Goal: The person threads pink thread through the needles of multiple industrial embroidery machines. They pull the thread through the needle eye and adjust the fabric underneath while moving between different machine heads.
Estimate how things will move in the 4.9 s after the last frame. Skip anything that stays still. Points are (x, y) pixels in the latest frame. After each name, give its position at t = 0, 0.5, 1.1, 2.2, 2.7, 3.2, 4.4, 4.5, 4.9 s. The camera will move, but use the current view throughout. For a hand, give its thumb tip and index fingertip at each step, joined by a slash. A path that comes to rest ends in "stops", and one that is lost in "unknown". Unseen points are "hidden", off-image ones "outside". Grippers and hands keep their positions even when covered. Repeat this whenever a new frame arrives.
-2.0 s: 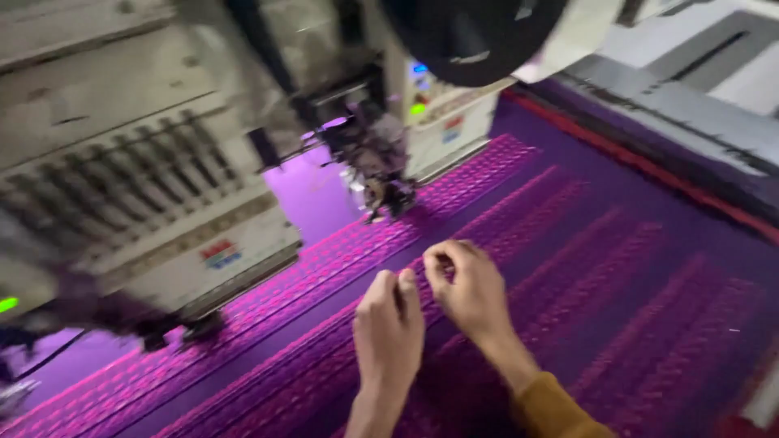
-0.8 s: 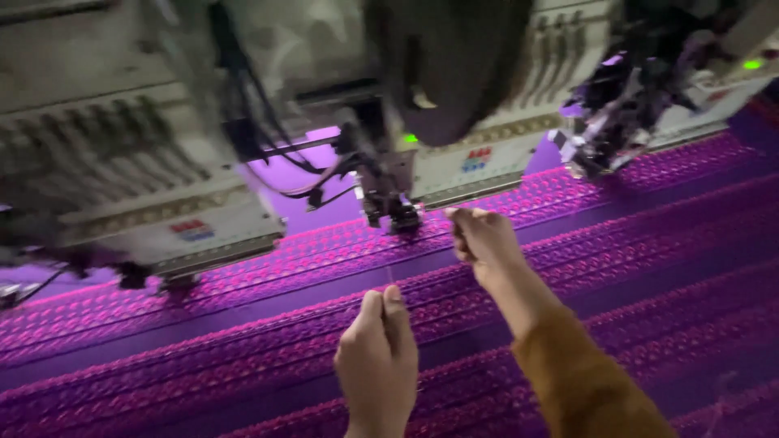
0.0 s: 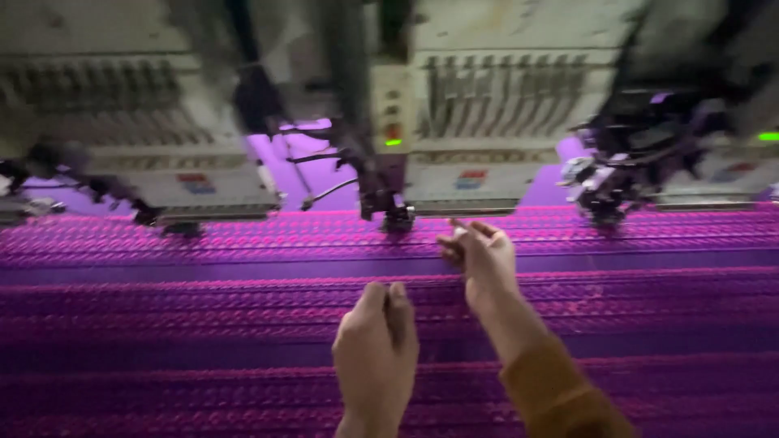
pink thread: hidden (446, 237) (482, 301) (456, 254) (444, 275) (422, 343) hidden hidden hidden
left hand: (398, 292)/(394, 319) (432, 240)/(436, 249) (471, 279)/(479, 281) (463, 302)/(469, 315) (450, 305)/(458, 317) (400, 319)/(413, 322) (248, 410)/outside (254, 419)/outside (268, 428)/(267, 423)
right hand: (456, 234)/(469, 224) (471, 240)/(469, 239) (494, 346)/(499, 374) (454, 204)/(448, 213) (460, 253)/(419, 253) (443, 369)/(430, 386) outside outside (360, 372)/(351, 375)

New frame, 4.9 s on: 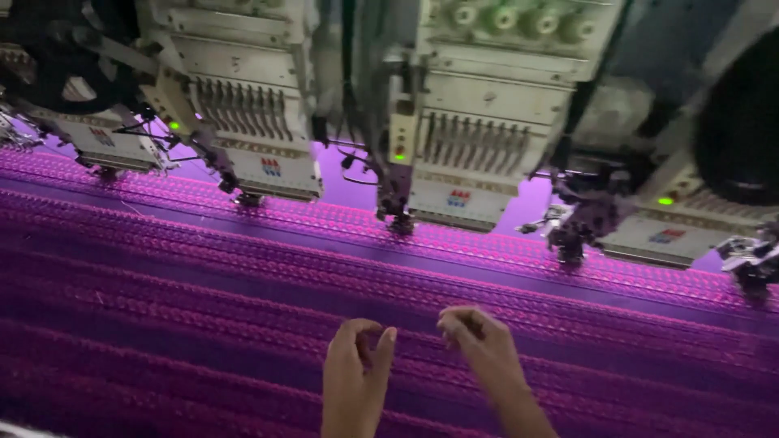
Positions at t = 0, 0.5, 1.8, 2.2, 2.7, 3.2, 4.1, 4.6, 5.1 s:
pink thread: hidden hidden (421, 241) (420, 299) (432, 279) (401, 308) hidden hidden hidden
pink thread: hidden hidden hidden hidden hidden hidden hidden (357, 330) (378, 325)
left hand: (390, 333)/(384, 334) (303, 302)/(303, 292) (394, 255)/(400, 251) (425, 273)/(424, 289) (413, 322)/(433, 322) (380, 268)/(395, 269) (341, 270)/(361, 271) (313, 280)/(331, 278) (363, 280)/(378, 267)
right hand: (447, 321)/(439, 323) (403, 298)/(403, 297) (454, 233)/(459, 233) (403, 326)/(402, 327) (441, 234)/(436, 238) (427, 233)/(419, 244) (357, 315)/(346, 310) (408, 303)/(415, 317) (401, 290)/(398, 299)

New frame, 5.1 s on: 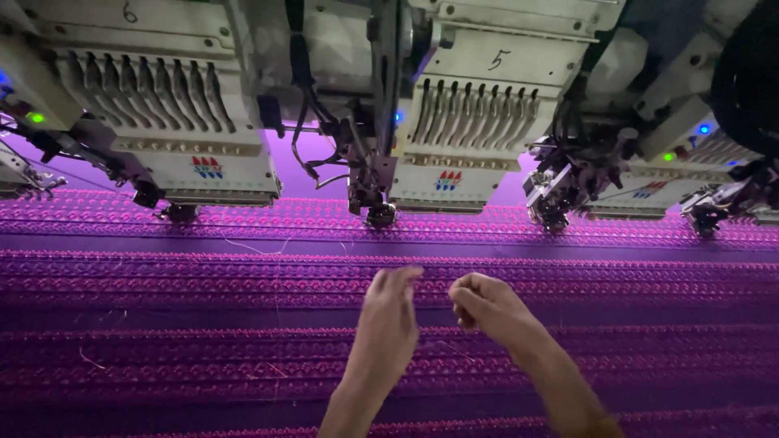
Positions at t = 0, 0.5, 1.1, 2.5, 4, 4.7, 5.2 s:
pink thread: (256, 249) (256, 249) (243, 247) (235, 255) stops
pink thread: (441, 341) (453, 289) (311, 313) (292, 315) (360, 341) (438, 404) (459, 398)
left hand: (412, 291)/(422, 272) (443, 289)/(459, 287) (281, 260)/(267, 240) (257, 329)/(276, 333) (351, 359)/(363, 354) (427, 382)/(436, 389) (459, 426)/(475, 434)
right hand: (453, 293)/(452, 304) (458, 284)/(454, 294) (367, 309)/(355, 305) (333, 296)/(319, 314) (375, 346)/(365, 348) (459, 405)/(465, 410) (482, 407)/(493, 426)

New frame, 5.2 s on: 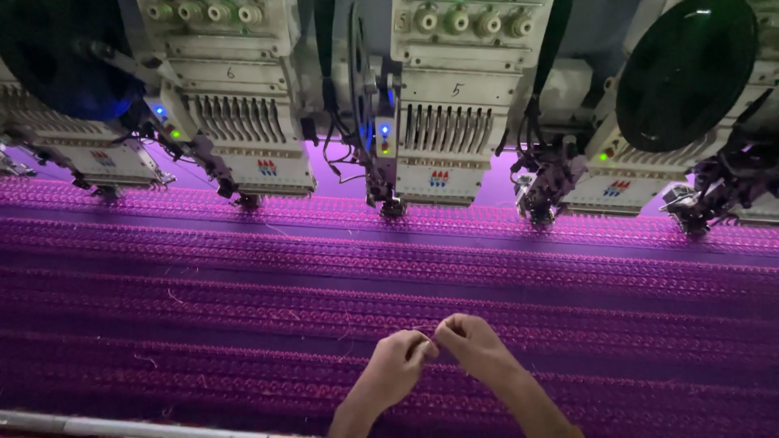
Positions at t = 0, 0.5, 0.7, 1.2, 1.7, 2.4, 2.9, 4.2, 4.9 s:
pink thread: (280, 231) (280, 231) (280, 231) (280, 231) (382, 244) (373, 242) (372, 251) (328, 254) (302, 239)
pink thread: (428, 336) (384, 330) hidden hidden hidden hidden hidden hidden hidden
left hand: (421, 347)/(434, 356) (384, 332)/(396, 341) (336, 329)/(351, 331) (290, 355)/(306, 355) (308, 299)/(330, 307) (354, 234)/(362, 240) (355, 247)/(356, 255) (303, 254)/(312, 252) (295, 240)/(293, 236)
right hand: (437, 334)/(443, 346) (374, 391)/(367, 326) (344, 386)/(337, 392) (330, 364)/(323, 367) (386, 256)/(387, 255) (373, 252)/(376, 253) (383, 248)/(378, 254) (335, 261)/(334, 264) (334, 262)/(334, 264)

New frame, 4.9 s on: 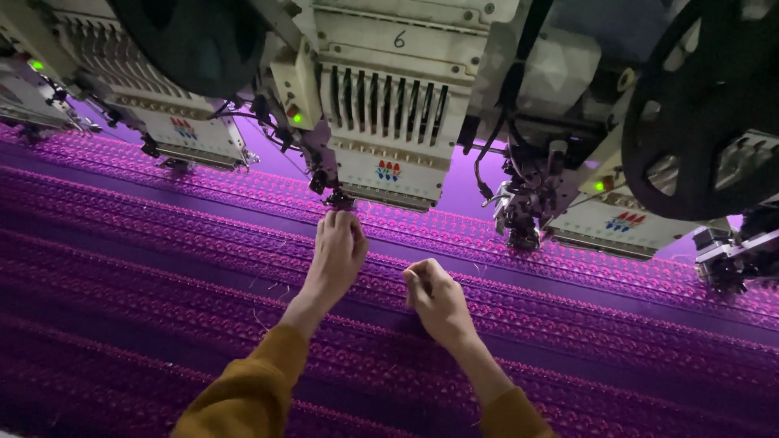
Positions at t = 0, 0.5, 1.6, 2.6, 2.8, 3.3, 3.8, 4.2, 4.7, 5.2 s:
pink thread: hidden hidden (548, 271) (560, 271) (568, 270) (554, 260) (552, 262) (555, 264) (554, 258) (553, 256)
left hand: (358, 240)/(357, 235) (371, 264)/(361, 249) (530, 292)/(522, 319) (546, 273)/(546, 292) (564, 261)/(565, 280) (559, 270)/(559, 290) (551, 270)/(553, 292) (553, 273)/(556, 298) (549, 272)/(553, 288) (552, 262)/(552, 280)
right hand: (406, 277)/(403, 278) (412, 276)/(407, 276) (578, 251)/(572, 253) (582, 272)/(577, 268) (579, 276)/(575, 269) (579, 256)/(574, 251) (572, 247)/(568, 249) (577, 257)/(568, 257) (574, 255)/(571, 253) (571, 250)/(571, 250)

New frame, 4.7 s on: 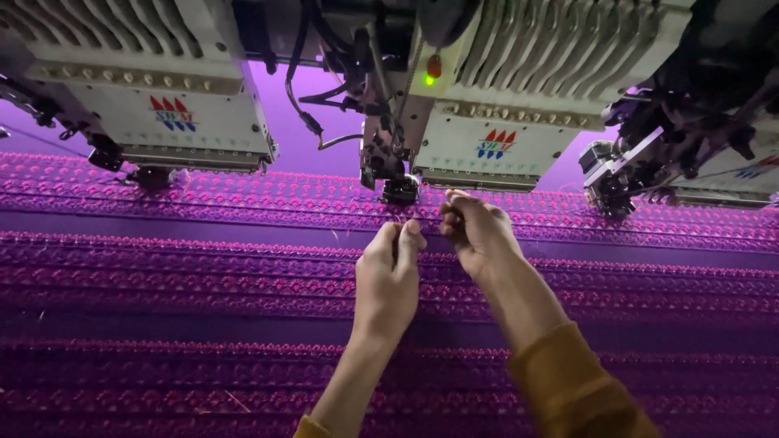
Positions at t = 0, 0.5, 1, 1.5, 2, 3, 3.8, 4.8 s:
pink thread: (426, 209) (425, 207) (427, 207) (432, 205) (444, 317) (431, 275) hidden hidden
left hand: (411, 227)/(424, 246) (414, 214)/(423, 237) (417, 215)/(429, 234) (419, 210)/(428, 226) (441, 237)/(460, 245) (445, 311)/(451, 330) (260, 256)/(270, 301) unknown
right hand: (453, 202)/(451, 202) (451, 197)/(451, 198) (467, 204)/(457, 202) (445, 212)/(443, 223) (477, 290)/(450, 296) (460, 216)/(418, 223) (395, 321)/(383, 324) unknown

